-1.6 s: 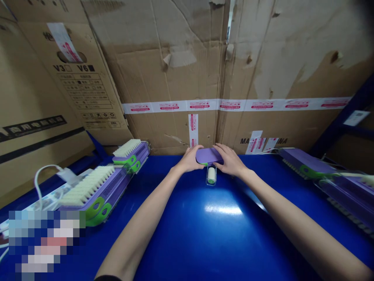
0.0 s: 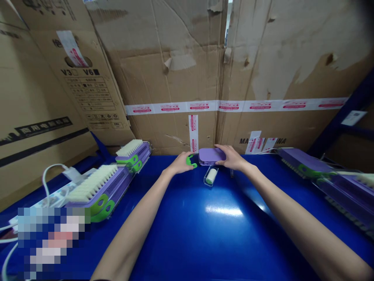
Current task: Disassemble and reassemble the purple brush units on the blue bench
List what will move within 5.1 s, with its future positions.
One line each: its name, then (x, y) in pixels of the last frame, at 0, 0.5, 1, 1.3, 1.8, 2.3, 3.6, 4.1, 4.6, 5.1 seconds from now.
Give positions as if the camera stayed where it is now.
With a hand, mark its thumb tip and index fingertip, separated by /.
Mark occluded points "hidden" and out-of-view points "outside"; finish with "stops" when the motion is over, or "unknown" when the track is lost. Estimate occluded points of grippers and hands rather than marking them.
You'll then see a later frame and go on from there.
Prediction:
clear cap with white roller: (211, 176) (211, 176) (211, 176) (211, 176) (211, 176) (211, 176) (208, 180) (206, 180) (211, 195) (243, 195)
small green clip: hidden hidden hidden (198, 145) (215, 153) (218, 165) (208, 179) (208, 176) (211, 190) (243, 191)
left hand: (194, 167)/(195, 153) (200, 164)/(200, 159) (186, 151)/(186, 151) (175, 144)/(176, 148) (190, 148)/(190, 154) (206, 165)/(202, 160) (187, 154)/(188, 158) stops
right hand: (216, 163)/(214, 145) (216, 163)/(215, 147) (217, 159)/(218, 147) (217, 156)/(218, 146) (215, 152)/(215, 146) (215, 156)/(215, 154) (211, 180)/(203, 176) (205, 180)/(209, 177) (212, 204)/(207, 203) (240, 204)/(241, 198)

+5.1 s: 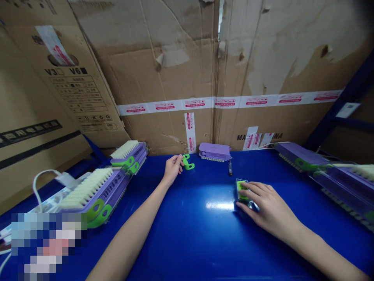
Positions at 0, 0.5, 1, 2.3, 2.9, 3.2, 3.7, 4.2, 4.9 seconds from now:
clear cap with white roller: (242, 192) (262, 172) (264, 157) hidden (272, 153) stops
small green clip: (241, 188) (263, 171) (265, 155) hidden (273, 150) stops
left hand: (184, 154)/(184, 159) (184, 154)/(185, 159) (184, 154)/(185, 159) (187, 157)/(184, 155) (203, 174)/(205, 168) (206, 177)/(209, 169) (200, 171)/(201, 159) stops
right hand: (239, 201)/(239, 195) (265, 174)/(260, 170) (265, 159)/(265, 160) (262, 155)/(267, 146) (224, 173)/(218, 159) (225, 174)/(216, 167) (265, 158)/(268, 151) (265, 160)/(268, 157) (265, 159)/(270, 160)

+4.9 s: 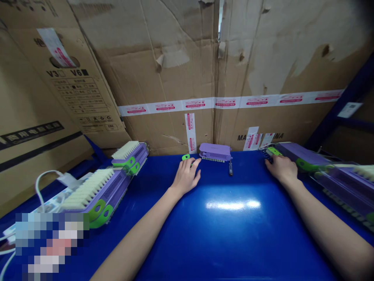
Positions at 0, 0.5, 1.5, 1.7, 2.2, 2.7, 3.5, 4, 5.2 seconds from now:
green U-shaped end bracket: (186, 158) (186, 158) (186, 158) (186, 158) (187, 162) (191, 164) (213, 165) (256, 155) (257, 150)
left hand: (199, 170)/(201, 159) (198, 170)/(201, 160) (199, 171)/(201, 160) (198, 170)/(200, 159) (190, 167)/(189, 161) (196, 169)/(196, 169) (207, 177)/(208, 172) (199, 172)/(198, 171) (199, 173)/(198, 172)
right hand: (266, 160)/(271, 160) (266, 158)/(271, 159) (269, 159)/(272, 159) (268, 160)/(273, 159) (259, 157)/(261, 152) (226, 173)/(222, 166) (225, 176)/(223, 174) (257, 159)/(258, 157) (259, 156)/(260, 156)

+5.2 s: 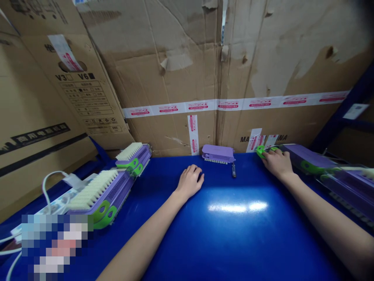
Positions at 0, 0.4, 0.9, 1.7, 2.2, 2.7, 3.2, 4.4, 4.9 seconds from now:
purple brush body: (218, 154) (218, 154) (215, 155) (212, 157) (209, 156) (210, 156) (210, 161) (207, 165) (207, 165)
left hand: (202, 174)/(201, 174) (202, 175)/(202, 174) (204, 175)/(202, 172) (204, 172)/(200, 162) (204, 173)/(199, 159) (210, 182)/(214, 168) (208, 179)/(210, 164) (201, 172)/(198, 160) (201, 173)/(198, 160)
right hand: (263, 158)/(264, 157) (254, 155)/(256, 153) (230, 153)/(230, 147) (228, 161)/(228, 155) (218, 171)/(214, 158) (222, 164)/(220, 155) (226, 164)/(219, 157) (262, 146)/(262, 139) (292, 155)/(296, 155)

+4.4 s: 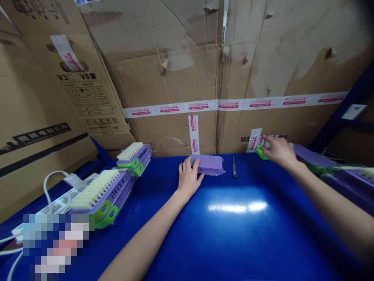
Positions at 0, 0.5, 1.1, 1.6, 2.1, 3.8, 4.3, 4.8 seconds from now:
purple brush body: (207, 165) (207, 165) (207, 165) (208, 165) (214, 167) (301, 152) (299, 154) (299, 154)
purple brush with green end: (311, 159) (302, 159) (300, 143) (256, 160) (257, 163) stops
empty clear plastic cap: hidden hidden (280, 134) (240, 151) stops
left hand: (202, 172)/(198, 159) (202, 172)/(199, 160) (203, 173)/(198, 159) (203, 173)/(199, 160) (205, 175)/(205, 161) (202, 174)/(199, 171) stops
right hand: (262, 146)/(262, 139) (291, 155)/(296, 155) (289, 137)/(305, 132) (250, 156)/(257, 147) (219, 172)/(217, 153) (291, 145)/(309, 146) (290, 148)/(305, 149) (288, 143)/(303, 145)

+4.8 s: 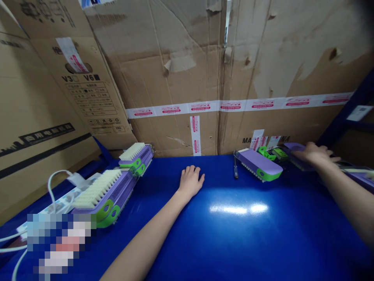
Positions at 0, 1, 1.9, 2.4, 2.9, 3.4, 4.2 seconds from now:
purple brush with green end: (259, 164) (254, 162) (249, 153) (253, 162) (219, 160) (212, 160) (199, 170)
empty clear plastic cap: (240, 153) (240, 153) (235, 145) (239, 153) (200, 161) (204, 169) (216, 170)
left hand: (203, 174)/(200, 171) (203, 174)/(200, 171) (203, 174)/(200, 168) (203, 174)/(199, 167) (206, 174)/(196, 155) (210, 176)/(200, 159) (206, 177)/(205, 159)
right hand: (290, 144)/(306, 146) (247, 162)/(253, 154) (241, 155)/(249, 144) (247, 158)/(254, 152) (220, 169)/(212, 155) (218, 164)/(216, 159) (218, 175)/(209, 162)

